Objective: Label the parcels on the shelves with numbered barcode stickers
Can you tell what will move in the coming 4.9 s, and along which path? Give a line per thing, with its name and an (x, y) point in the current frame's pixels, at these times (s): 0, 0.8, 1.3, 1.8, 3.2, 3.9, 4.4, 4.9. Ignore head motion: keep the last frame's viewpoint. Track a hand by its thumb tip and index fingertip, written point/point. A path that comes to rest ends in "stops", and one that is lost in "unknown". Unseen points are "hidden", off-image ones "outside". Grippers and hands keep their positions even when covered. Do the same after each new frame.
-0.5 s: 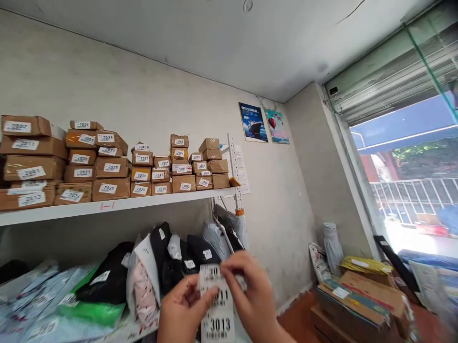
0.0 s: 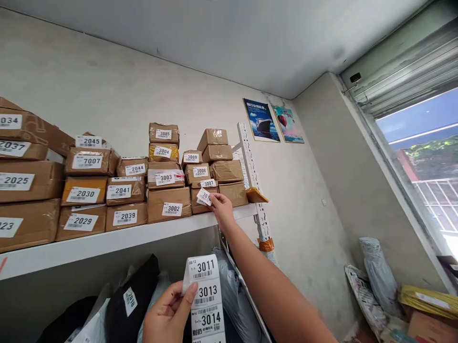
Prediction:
strip of numbered barcode stickers: (205, 303) (234, 255) (245, 252) (245, 248) (230, 243) (224, 240) (218, 239) (217, 241)
barcode sticker 3010: (205, 197) (228, 198) stops
barcode sticker 3011: (202, 268) (225, 220) (231, 219) (230, 211) (226, 171) stops
barcode sticker 3013: (205, 293) (229, 235) (238, 233) (237, 225) (223, 202) (215, 199) (220, 152) (220, 151)
barcode sticker 3014: (208, 322) (233, 251) (244, 249) (242, 238) (226, 218) (220, 214) (216, 213) (213, 213)
barcode sticker 3014: hidden (236, 269) (249, 265) (248, 253) (229, 235) (221, 231) (217, 228) (216, 230)
barcode sticker 3015: hidden (240, 286) (255, 280) (254, 268) (233, 253) (225, 249) (220, 247) (219, 247)
left hand: (196, 284)/(196, 283) (225, 226)/(222, 227) (239, 224)/(235, 227) (235, 211)/(230, 215) (222, 207)/(219, 219) (218, 195)/(215, 204) (217, 217)/(212, 227) (214, 219)/(210, 228)
right hand: (211, 193)/(210, 196) (234, 201)/(229, 200) (239, 217)/(236, 212) (234, 209)/(229, 205) (227, 171)/(225, 168) (220, 195)/(220, 196) (225, 148)/(222, 149) (223, 155)/(220, 150)

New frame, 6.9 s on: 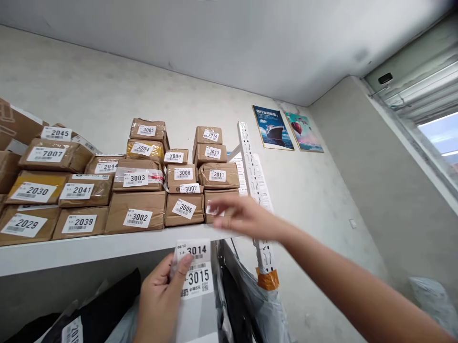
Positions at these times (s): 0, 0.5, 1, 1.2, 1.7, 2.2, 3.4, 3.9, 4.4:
strip of numbered barcode stickers: (195, 284) outside outside outside hidden hidden hidden hidden hidden
barcode sticker 3014: (194, 252) outside outside outside hidden hidden hidden hidden hidden
barcode sticker 3015: (196, 280) outside outside outside hidden hidden hidden hidden hidden
left hand: (192, 257)/(190, 262) outside unknown
right hand: (216, 212)/(209, 200) outside outside outside outside unknown

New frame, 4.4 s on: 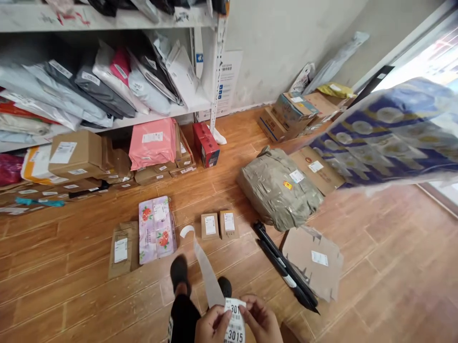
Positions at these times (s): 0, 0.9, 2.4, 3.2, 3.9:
strip of numbered barcode stickers: (235, 322) (213, 249) (219, 256) (214, 254) (212, 254)
barcode sticker 3014: (235, 309) (215, 242) (230, 240) hidden hidden
barcode sticker 3015: (234, 334) (214, 250) (220, 253) (218, 246) (216, 245)
left hand: (229, 309)/(232, 320) (215, 243)/(216, 245) (220, 252)/(215, 255) (215, 246)/(216, 251) (214, 243)/(215, 246)
right hand: (242, 306)/(240, 301) (217, 242)/(219, 243) (232, 240)/(234, 241) (218, 244)/(219, 241) (216, 245)/(218, 243)

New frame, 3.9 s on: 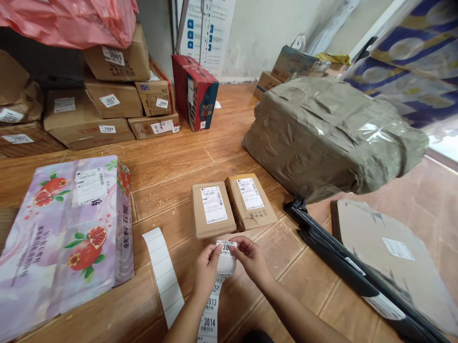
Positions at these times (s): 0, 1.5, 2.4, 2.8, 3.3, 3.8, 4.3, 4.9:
strip of numbered barcode stickers: (220, 272) hidden outside outside outside outside outside outside
barcode sticker 3013: (210, 303) hidden outside outside outside outside outside outside
right hand: (230, 247)/(230, 244) outside/(106, 336) outside/(27, 321) outside (63, 338)/(74, 332) unknown

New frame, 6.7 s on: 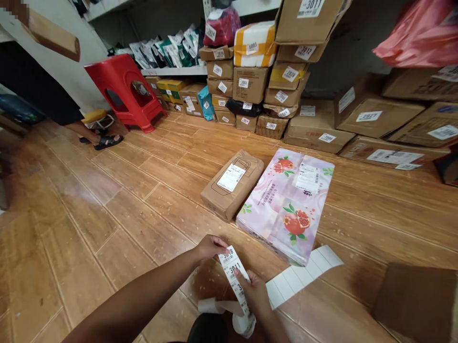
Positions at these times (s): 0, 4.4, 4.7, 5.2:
barcode sticker 3012: (240, 288) outside hidden hidden

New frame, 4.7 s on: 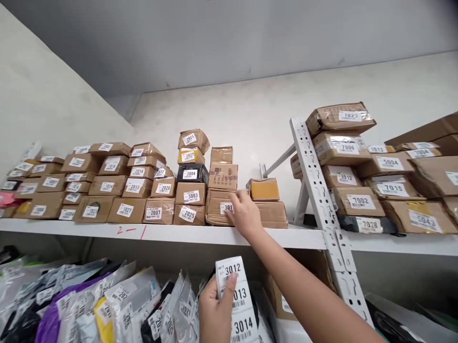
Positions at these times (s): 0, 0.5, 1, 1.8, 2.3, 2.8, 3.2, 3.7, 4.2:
strip of numbered barcode stickers: (235, 300) (228, 271) (223, 249) hidden hidden (275, 279) (226, 256) (203, 255) (233, 267)
barcode sticker 3012: (230, 270) (224, 225) (213, 195) hidden hidden (222, 176) stops
barcode sticker 3013: (238, 295) (225, 243) (219, 208) hidden hidden (262, 230) (219, 157) stops
left hand: (234, 271)/(236, 275) (225, 228)/(224, 226) (220, 199)/(217, 203) unknown
right hand: (228, 210)/(228, 198) (230, 226)/(229, 223) (218, 190)/(219, 191) unknown

